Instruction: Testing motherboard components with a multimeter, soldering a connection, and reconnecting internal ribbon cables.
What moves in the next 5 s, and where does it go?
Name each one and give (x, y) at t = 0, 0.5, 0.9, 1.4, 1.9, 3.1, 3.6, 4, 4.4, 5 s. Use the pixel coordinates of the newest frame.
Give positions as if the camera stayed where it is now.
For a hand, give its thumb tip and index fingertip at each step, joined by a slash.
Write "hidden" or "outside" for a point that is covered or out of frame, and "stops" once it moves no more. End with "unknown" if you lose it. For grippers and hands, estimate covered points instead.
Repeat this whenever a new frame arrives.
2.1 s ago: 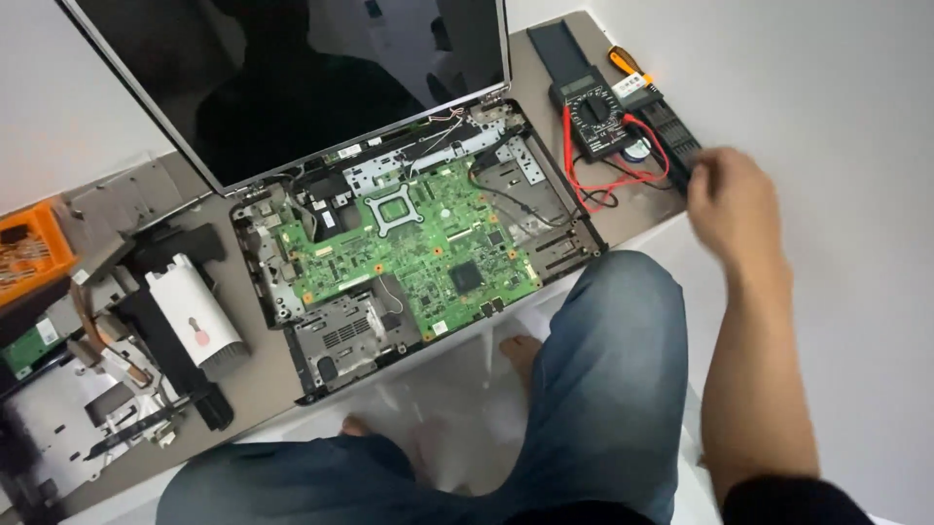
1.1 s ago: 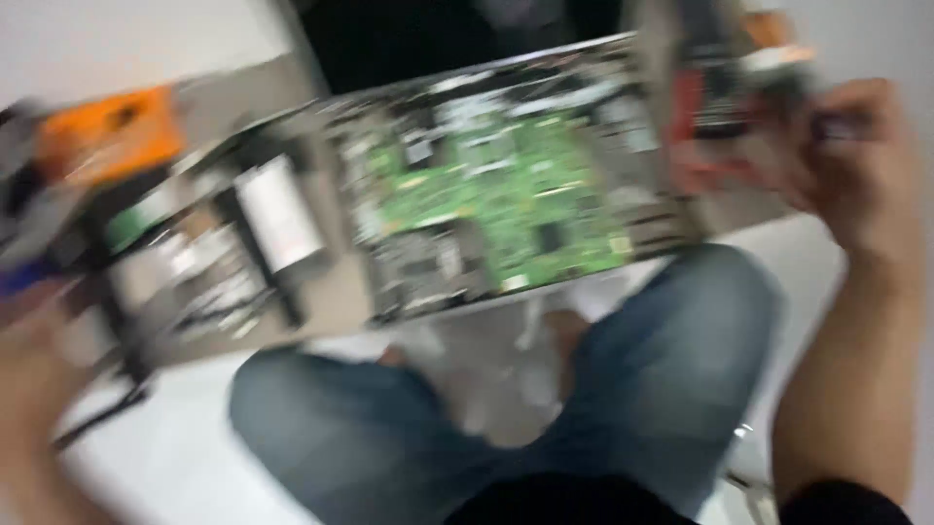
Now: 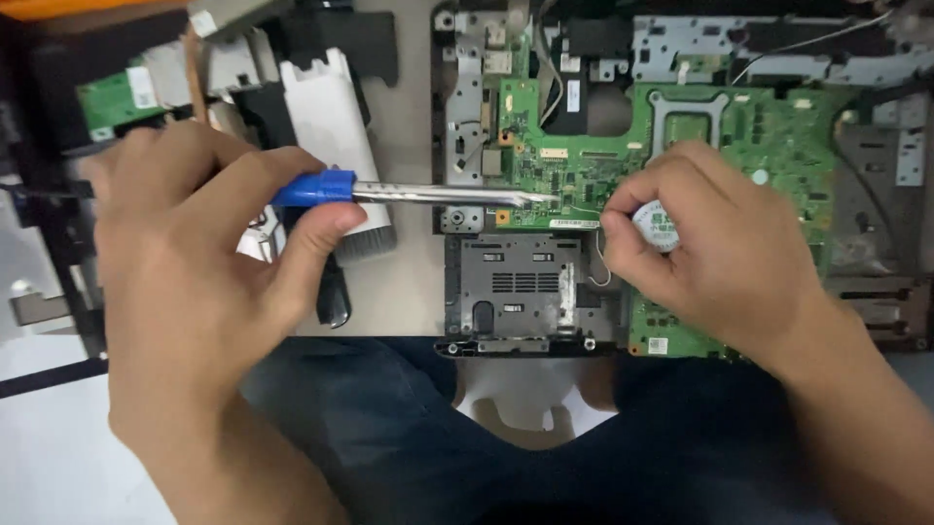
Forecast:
blue soldering iron: (336, 187) (357, 197) (359, 201) (363, 208) (374, 237) (380, 267) (379, 265) (379, 275) (367, 279) (370, 269)
small solder wire spool: (657, 226) (642, 229) (643, 228) (639, 228) (637, 234) (633, 235) (628, 233) (631, 237) stops
left hand: (376, 206)/(318, 166) (394, 210)/(336, 169) (387, 209)/(335, 171) (388, 218)/(342, 175) (405, 249)/(345, 202) (395, 268)/(349, 243) (367, 266)/(345, 230) (360, 293)/(337, 271) (355, 268)/(326, 288) (375, 261)/(331, 275)

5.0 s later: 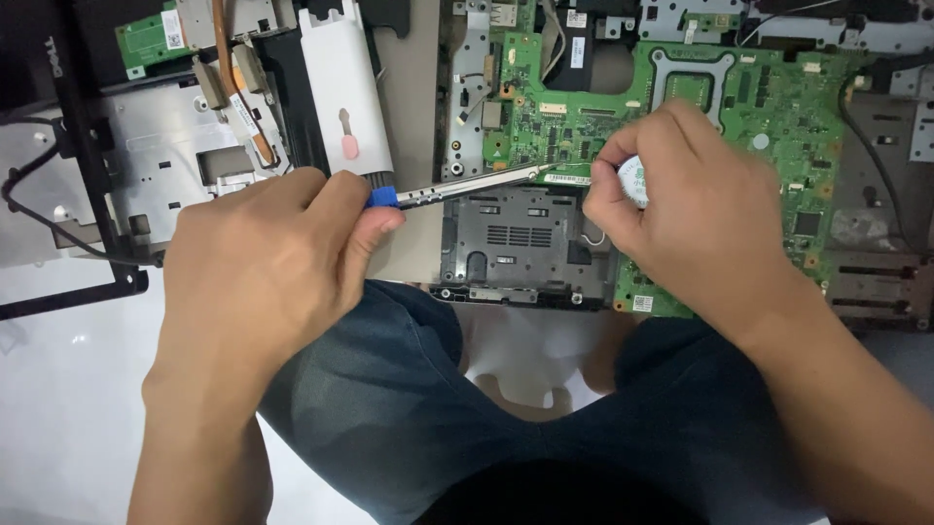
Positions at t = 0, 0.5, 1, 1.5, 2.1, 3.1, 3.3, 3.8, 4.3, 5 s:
blue soldering iron: (381, 200) (385, 201) (385, 208) (382, 205) (272, 137) (334, 129) (354, 152) (364, 169) (374, 173) (375, 175)
left hand: (386, 190)/(343, 204) (390, 200)/(356, 184) (374, 229)/(341, 184) (347, 229)/(350, 159) (221, 162)/(212, 102) (282, 125)/(254, 86) (310, 140)/(288, 118) (316, 151)/(308, 138) (331, 156)/(318, 144) (333, 158)/(316, 147)

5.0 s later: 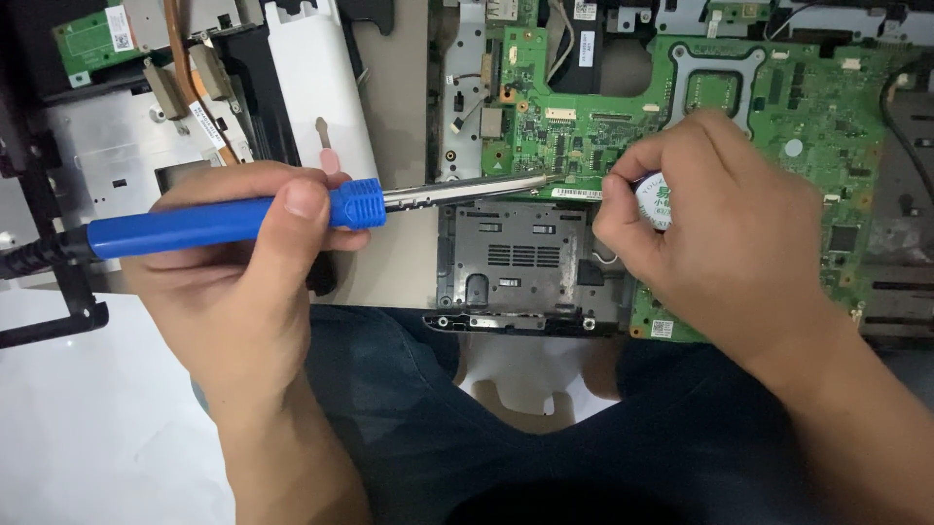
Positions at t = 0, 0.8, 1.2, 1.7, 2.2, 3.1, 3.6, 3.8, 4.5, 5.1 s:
blue soldering iron: (359, 204) (362, 207) (367, 209) (366, 206) (362, 204) (383, 227) (400, 243) (402, 242) (399, 232) (398, 230)
left hand: (308, 189)/(286, 174) (319, 196)/(300, 180) (322, 196)/(306, 185) (315, 190)/(300, 183) (307, 188)/(290, 177) (369, 235)/(329, 204) (392, 256)/(340, 223) (395, 254)/(341, 222) (388, 239)/(345, 209) (387, 240)/(341, 205)

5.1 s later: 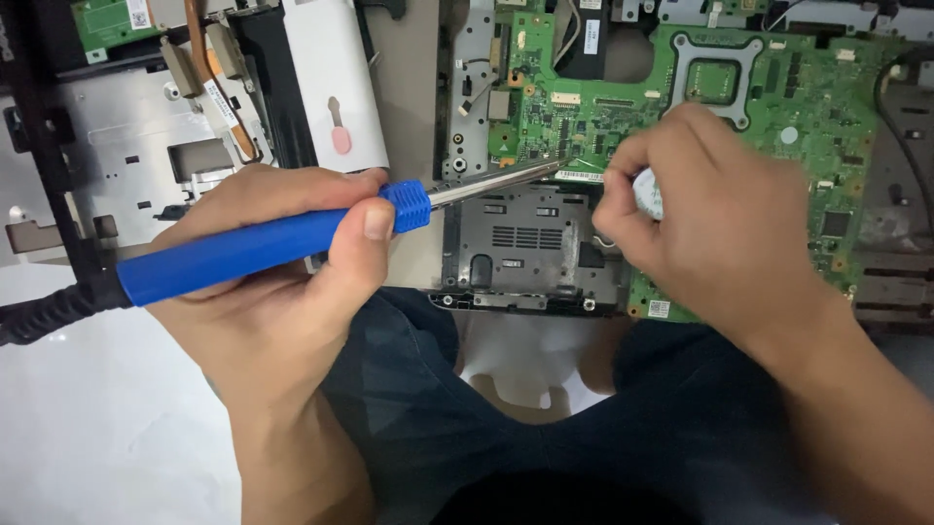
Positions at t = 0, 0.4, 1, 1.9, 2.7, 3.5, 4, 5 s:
blue soldering iron: (406, 206) (414, 211) (409, 203) (370, 178) (388, 191) (392, 198) (390, 195) hidden
small solder wire spool: (649, 193) (656, 187) (664, 194) (680, 188) (659, 196) (658, 196) (655, 193) outside
left hand: (394, 215)/(351, 179) (393, 215)/(354, 183) (385, 203)/(351, 176) (316, 155)/(294, 144) (332, 170)/(303, 156) (341, 175)/(309, 164) (339, 175)/(312, 162) unknown
right hand: (626, 169)/(635, 167) (632, 163)/(642, 159) (634, 177)/(648, 177) (637, 176)/(656, 168) (630, 172)/(639, 174) (632, 172)/(642, 170) (628, 170)/(638, 169) outside

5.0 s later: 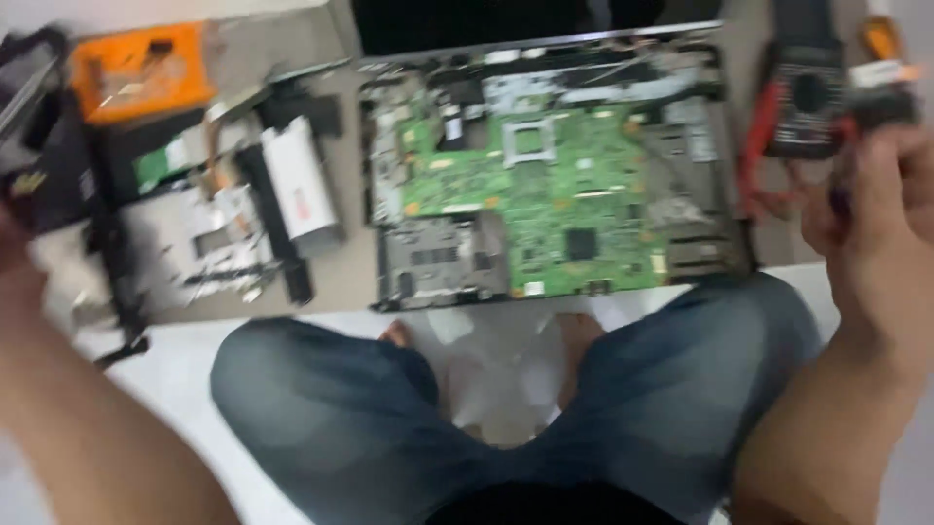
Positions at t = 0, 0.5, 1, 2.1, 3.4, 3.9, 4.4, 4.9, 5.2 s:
small solder wire spool: (842, 194) (815, 196) hidden (786, 194) stops
red multimeter probe: (759, 131) (759, 131) (759, 131) (531, 178) (446, 243) stops
black multimeter probe: hidden hidden hidden (381, 68) (331, 138) (366, 155) stops
right hand: (878, 148)/(878, 158) (800, 192)/(807, 177) (808, 138)/(811, 133) (548, 177)/(547, 152) (476, 251)/(477, 232) stops

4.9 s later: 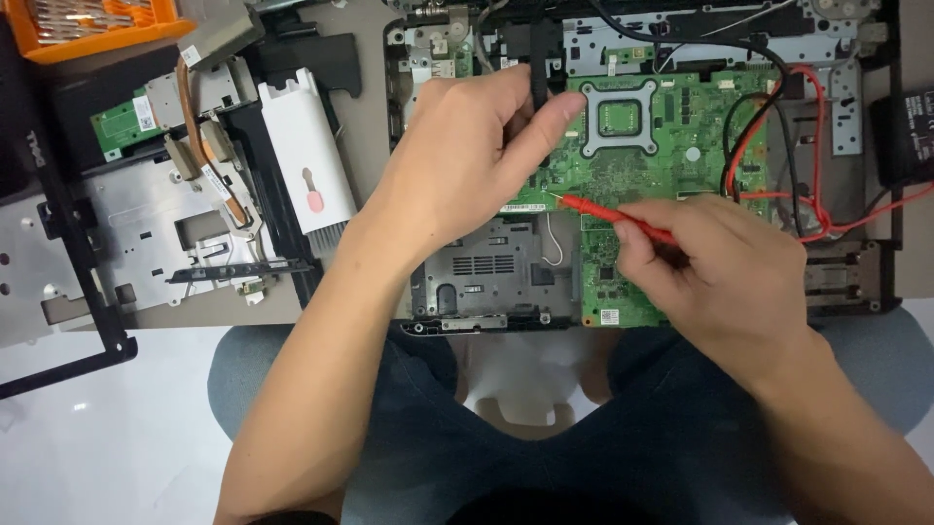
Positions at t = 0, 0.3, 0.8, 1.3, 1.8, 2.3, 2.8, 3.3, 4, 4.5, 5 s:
black digital multimeter: (905, 137) (905, 137) (905, 137) (905, 137) (905, 137) (905, 137) (905, 137) (931, 142) outside (744, 123) (738, 143)
red multimeter probe: (625, 220) (624, 222) (618, 223) (647, 226) (658, 229) (700, 234) (805, 260) (736, 256) (714, 284) (576, 285) (571, 261)
black multimeter probe: (539, 80) (535, 82) (527, 92) (553, 89) (556, 83) (618, 113) (713, 253) (671, 254) (647, 286) (526, 255) (449, 102)
left hand: (570, 103)/(519, 143) (571, 102)/(523, 141) (569, 113)/(518, 133) (593, 112)/(550, 142) (595, 113)/(557, 144) (657, 171)/(649, 191) (698, 273)/(740, 241) (643, 233)/(698, 211) (619, 241)/(632, 241) (503, 284)/(508, 276) (473, 129)/(459, 146)
right hand: (634, 225)/(634, 206) (633, 226)/(633, 206) (628, 237)/(640, 210) (661, 235)/(672, 217) (668, 241)/(681, 221) (731, 250)/(744, 228) (812, 272)/(863, 230) outside outside (735, 118)/(856, 12) (568, 268)/(565, 247)

